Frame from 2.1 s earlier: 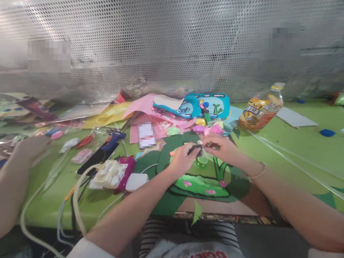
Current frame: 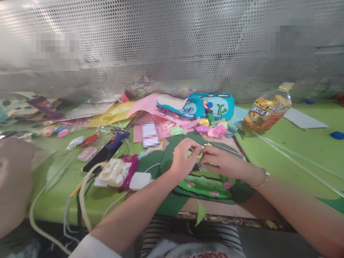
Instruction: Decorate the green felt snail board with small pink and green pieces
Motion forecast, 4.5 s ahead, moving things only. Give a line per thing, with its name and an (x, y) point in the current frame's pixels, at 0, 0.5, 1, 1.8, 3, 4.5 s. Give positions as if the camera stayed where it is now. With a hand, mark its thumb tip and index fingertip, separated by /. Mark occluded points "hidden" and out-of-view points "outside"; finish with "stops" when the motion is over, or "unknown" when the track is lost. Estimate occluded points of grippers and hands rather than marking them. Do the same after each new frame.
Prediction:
small clear bag of black clay: (197, 166) (193, 167) (198, 153) (200, 150) (197, 146) hidden
left hand: (199, 146)/(199, 150) (180, 132)/(176, 145) (198, 143)/(199, 143) (202, 142)/(197, 149) (197, 140)/(195, 146) (196, 142)/(195, 145)
right hand: (204, 165)/(202, 167) (205, 165)/(202, 167) (207, 155)/(204, 157) (210, 146)/(209, 147) (210, 143)/(207, 144) (216, 135)/(212, 132)

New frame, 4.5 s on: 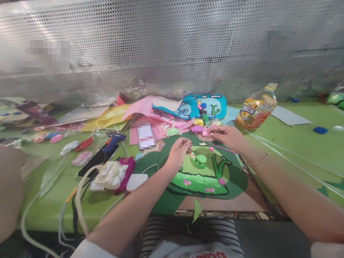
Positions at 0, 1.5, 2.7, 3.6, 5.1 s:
left hand: (191, 141)/(191, 144) (190, 142)/(191, 145) (178, 139)/(184, 141) (176, 139)/(179, 138) (197, 150)/(197, 149)
right hand: (209, 134)/(206, 132) (211, 133)/(212, 136) (206, 137)/(204, 138) (206, 137)/(205, 138) (198, 151)/(198, 150)

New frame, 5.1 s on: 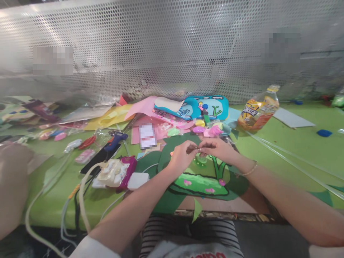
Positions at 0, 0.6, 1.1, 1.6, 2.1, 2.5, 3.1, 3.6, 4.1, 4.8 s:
left hand: (197, 151)/(198, 150) (195, 149)/(196, 149) (194, 148)/(194, 148) (195, 148)/(194, 147) (194, 148)/(194, 147) (196, 149)/(195, 148) (195, 148)/(195, 148) (196, 149)/(194, 147) (195, 148)/(195, 147) (193, 142)/(192, 154)
right hand: (198, 151)/(198, 151) (198, 145)/(205, 154) (199, 149)/(200, 150) (199, 151)/(196, 150) (198, 149)/(198, 148) stops

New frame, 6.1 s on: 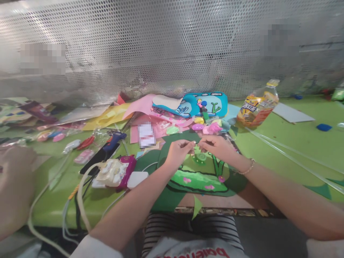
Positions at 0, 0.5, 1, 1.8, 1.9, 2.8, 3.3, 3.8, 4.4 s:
thin strip of black clay: (197, 144) (195, 144) (190, 141) (183, 142) (184, 142) (188, 142) stops
left hand: (196, 141)/(194, 148) (195, 143)/(193, 145) (187, 136)/(190, 142) (178, 138)/(182, 137) (179, 138)/(182, 137) (183, 153)/(187, 148) (183, 153)/(187, 146) stops
right hand: (198, 144)/(200, 149) (196, 147)/(195, 144) (195, 143)/(194, 144) (189, 141)/(187, 143) (189, 141)/(187, 143) (189, 140)/(188, 142) (189, 141)/(189, 143) (192, 143)/(189, 144) (193, 142)/(189, 144)

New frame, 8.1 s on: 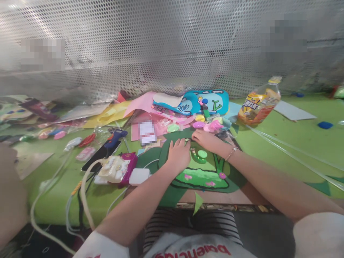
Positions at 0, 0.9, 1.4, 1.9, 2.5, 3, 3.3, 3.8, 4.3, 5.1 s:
left hand: (187, 151)/(189, 141) (186, 151)/(186, 140) (186, 151)/(187, 142) (186, 151)/(188, 141) (186, 151)/(188, 142) (186, 151)/(186, 140) (186, 151)/(187, 141) (186, 151)/(187, 140) (187, 146)/(190, 135) (180, 137)/(184, 135)

